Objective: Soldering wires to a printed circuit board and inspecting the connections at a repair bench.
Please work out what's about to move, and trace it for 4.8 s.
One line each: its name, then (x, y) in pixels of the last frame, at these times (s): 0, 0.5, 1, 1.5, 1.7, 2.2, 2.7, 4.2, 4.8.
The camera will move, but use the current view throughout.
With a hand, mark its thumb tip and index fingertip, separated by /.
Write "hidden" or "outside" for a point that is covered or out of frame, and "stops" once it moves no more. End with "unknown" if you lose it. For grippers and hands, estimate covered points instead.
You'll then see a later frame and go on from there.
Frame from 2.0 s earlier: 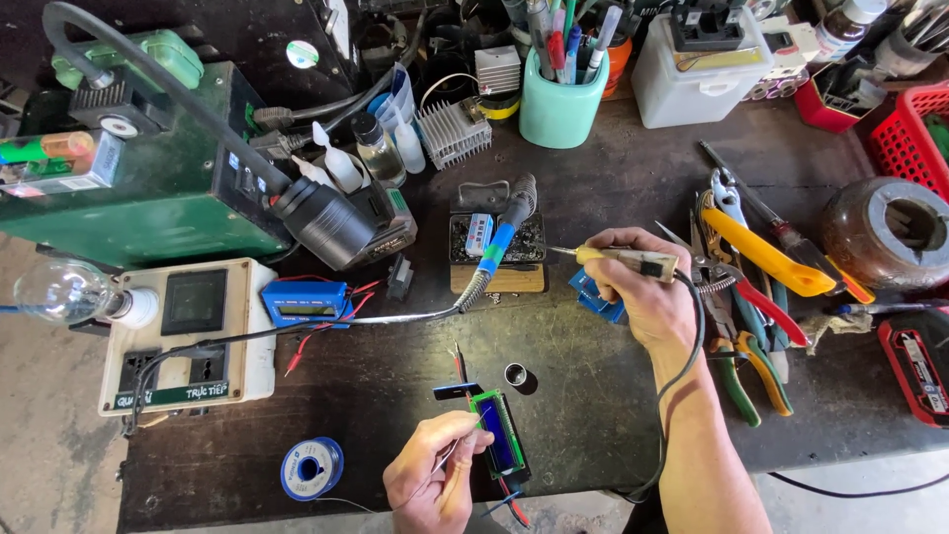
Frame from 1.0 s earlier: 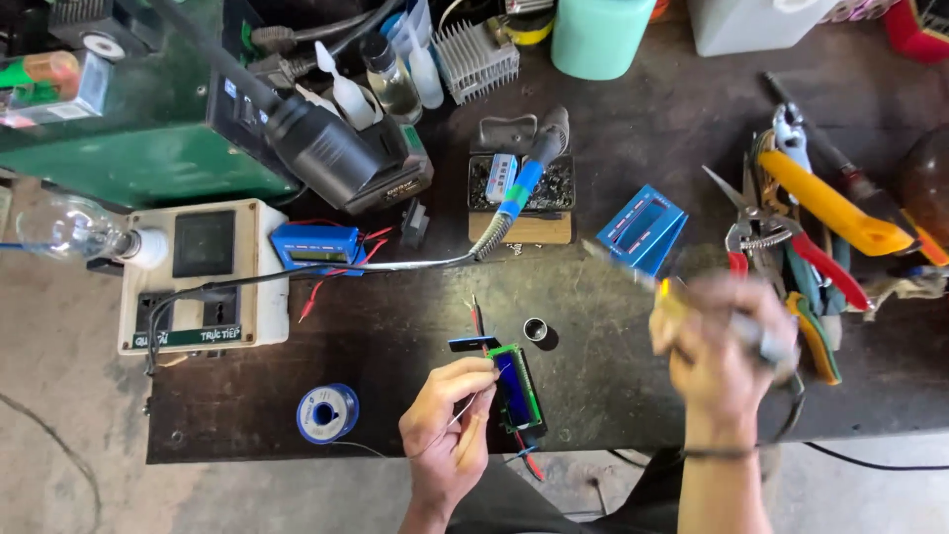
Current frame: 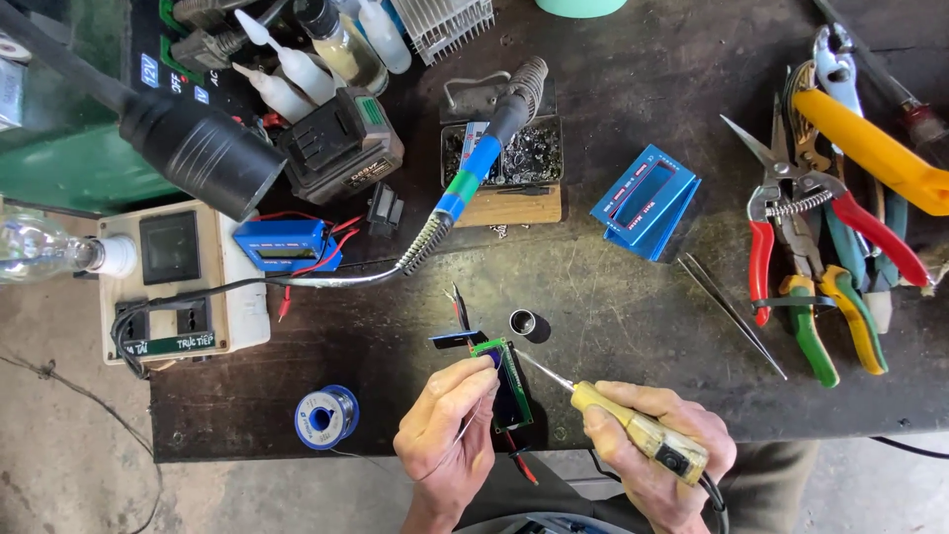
yellow-handled soldering iron: (626, 423) (613, 418) stops
right hand: (593, 408)/(606, 394) (573, 407)/(590, 390) (575, 406)/(593, 389) (572, 405)/(590, 389) stops

